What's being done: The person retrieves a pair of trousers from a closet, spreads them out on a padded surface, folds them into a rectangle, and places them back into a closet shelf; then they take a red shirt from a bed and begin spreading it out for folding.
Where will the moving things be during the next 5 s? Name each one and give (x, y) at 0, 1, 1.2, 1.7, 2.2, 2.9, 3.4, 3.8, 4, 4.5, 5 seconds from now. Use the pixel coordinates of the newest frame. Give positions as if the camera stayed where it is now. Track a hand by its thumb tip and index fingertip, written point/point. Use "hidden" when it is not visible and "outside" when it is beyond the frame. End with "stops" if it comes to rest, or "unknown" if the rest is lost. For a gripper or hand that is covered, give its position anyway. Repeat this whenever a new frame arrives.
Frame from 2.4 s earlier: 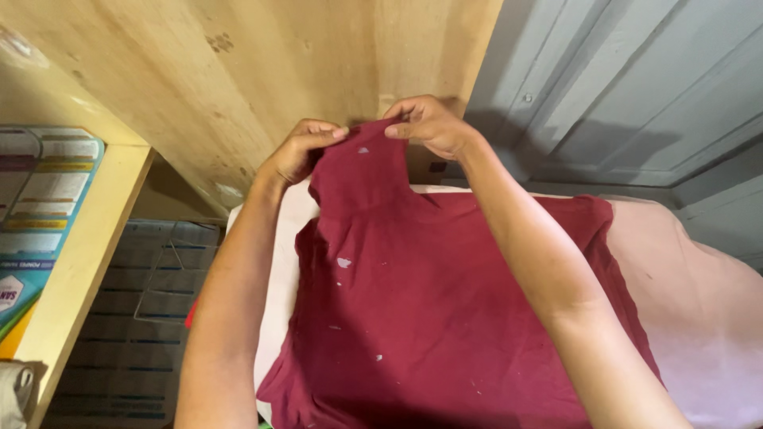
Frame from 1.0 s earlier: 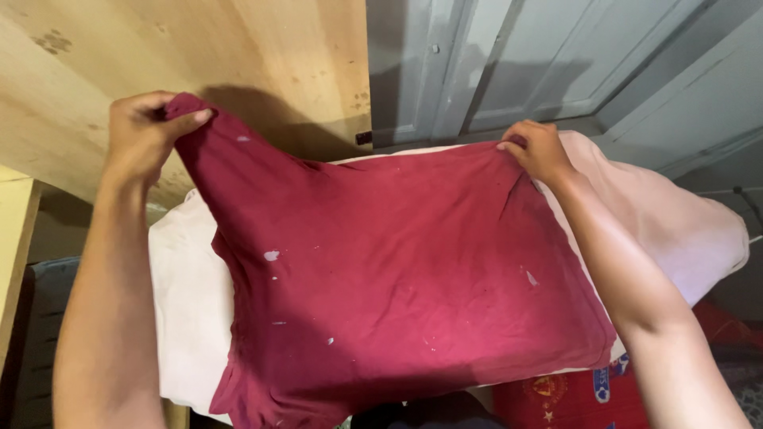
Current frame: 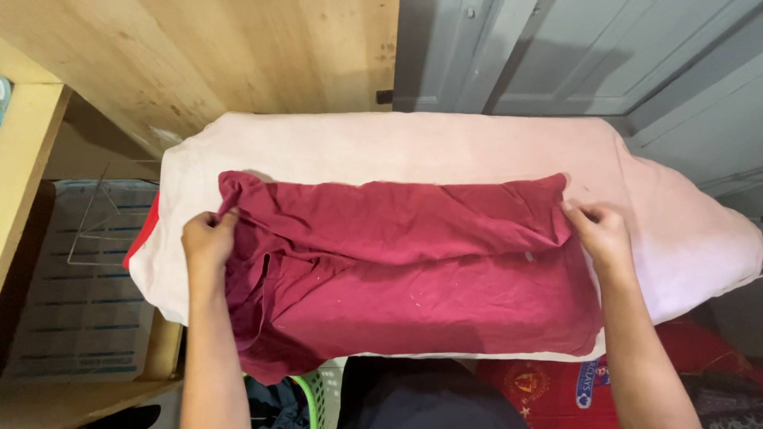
maroon T-shirt: (399, 265) (393, 256) (399, 259) (395, 257) (410, 250) (405, 255) (407, 254) (413, 255) (406, 254) (405, 251) (401, 249)
left hand: (235, 208)/(226, 228) (210, 155)/(217, 170) (232, 202)/(196, 207) (293, 296)/(294, 287) (239, 269)/(226, 252) (205, 303)/(227, 271) (204, 295)/(205, 267) (226, 293)/(218, 275) (221, 289)/(213, 280) (226, 187)/(209, 162) (212, 182)/(209, 174)
right hand: (569, 208)/(571, 212) (574, 148)/(578, 160) (585, 174)/(588, 185) (585, 224)/(596, 226) (346, 294)/(345, 271) (307, 305)/(296, 286) (320, 309)/(308, 300) (313, 316)/(308, 310) (314, 328)/(308, 309) (533, 157)/(539, 148) (584, 166)/(589, 159)

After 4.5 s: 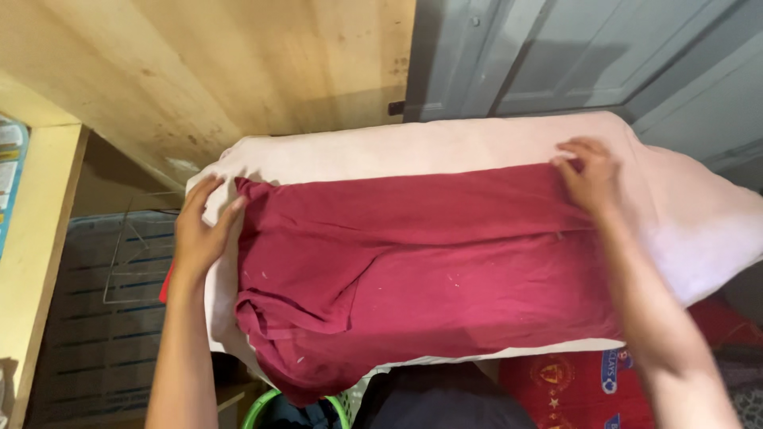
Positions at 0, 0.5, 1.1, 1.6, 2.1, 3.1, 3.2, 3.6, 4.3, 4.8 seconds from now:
maroon T-shirt: (423, 265) (423, 264) (412, 231) (416, 227) (416, 219) (419, 219) (419, 217) (423, 216) (415, 222) (422, 213)
left hand: (244, 210)/(225, 185) (228, 205)/(224, 197) (243, 144)/(241, 141) (319, 187)/(296, 179) (324, 227)/(326, 216) (294, 365)/(258, 357) (291, 377)/(252, 359) (250, 398)/(254, 363) (266, 228)/(258, 225) (243, 208)/(239, 223)
right hand: (548, 166)/(554, 157) (599, 173)/(603, 166) (564, 127)/(568, 118) (560, 140)/(580, 130) (585, 159)/(595, 154) (591, 274)/(587, 263) (599, 276)/(592, 264) (606, 280)/(601, 263) (340, 326)/(339, 278) (322, 290)/(320, 265)

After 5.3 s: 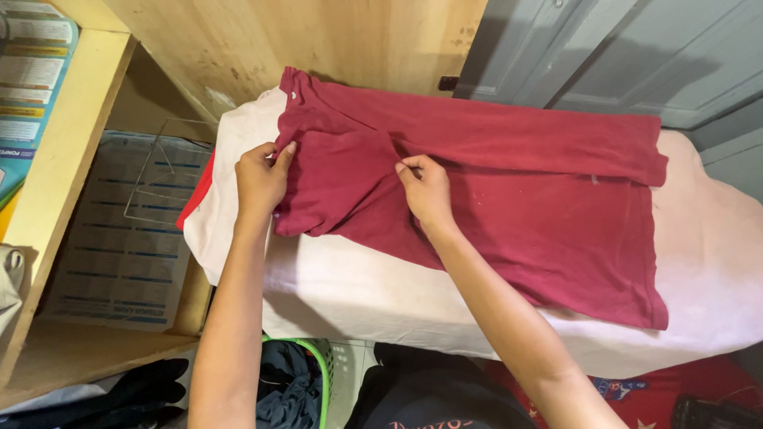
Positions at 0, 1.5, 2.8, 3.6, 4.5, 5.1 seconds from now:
maroon T-shirt: (471, 188) (459, 183) (454, 172) (478, 164) (463, 162) (469, 157)
left hand: (292, 145)/(286, 158) (374, 147)/(380, 149) (333, 140)/(329, 128) (316, 154)/(298, 154) (286, 100)/(284, 100) (314, 62)/(312, 59)
right hand: (397, 166)/(399, 166) (633, 270)/(632, 261) (637, 184)/(653, 172) (413, 117)/(414, 108) (384, 115)/(396, 104) (392, 136)/(397, 116)

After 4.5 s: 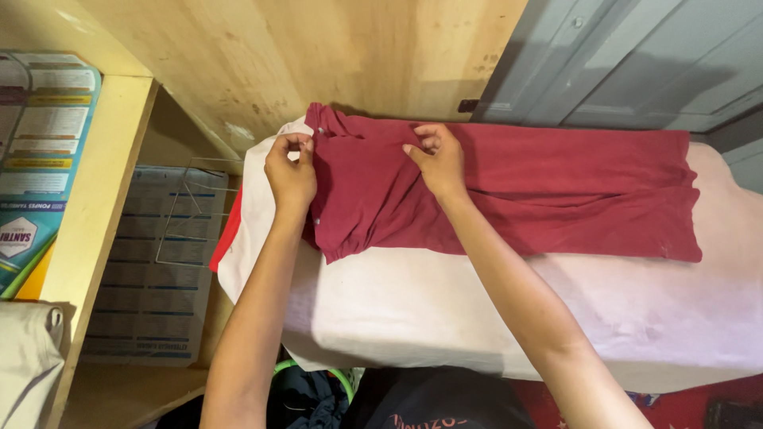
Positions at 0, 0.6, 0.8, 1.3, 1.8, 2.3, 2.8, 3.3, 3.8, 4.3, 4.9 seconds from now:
maroon T-shirt: (491, 191) (497, 185) (498, 185) (495, 186) (500, 187) (491, 193) (490, 202) (490, 197) (441, 186) (456, 182) (466, 170)
left hand: (309, 142)/(307, 141) (333, 100)/(330, 98) (338, 107)/(323, 108) (332, 145)/(322, 140) (333, 152)/(322, 146) (451, 200)/(454, 184) (466, 202)/(457, 196) (457, 191)/(449, 183) (626, 151)/(609, 134) (647, 161)/(644, 143) (648, 150)/(664, 146)
right hand: (407, 148)/(418, 136) (420, 172)/(424, 151) (420, 187)/(425, 165) (420, 143)/(430, 125) (435, 143)/(442, 127) (655, 197)/(665, 184) (667, 204)/(673, 199) (681, 202)/(689, 198) (676, 249)/(672, 257) (669, 248)/(678, 251) (677, 250)/(700, 247)

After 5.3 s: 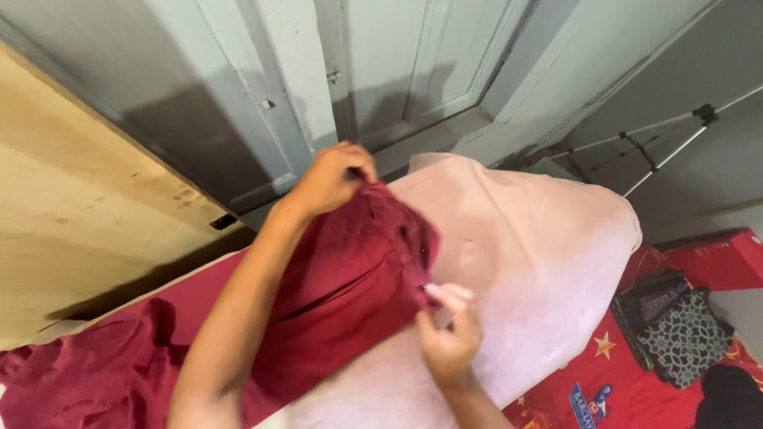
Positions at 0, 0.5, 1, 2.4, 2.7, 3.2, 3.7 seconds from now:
maroon T-shirt: (268, 328) (237, 353) (193, 359) (165, 385) (185, 388) (187, 383) (72, 416)
left hand: (359, 186)/(369, 181) (297, 217)/(298, 209) (304, 212)/(295, 192) (150, 308)/(166, 299) (202, 304)/(219, 277) (235, 270)/(248, 262) (16, 371)/(2, 369)
right hand: (423, 303)/(432, 289) (342, 341)/(344, 325) (383, 294)/(406, 273) outside/(211, 419) (286, 351)/(306, 327) (283, 363)/(297, 353) outside

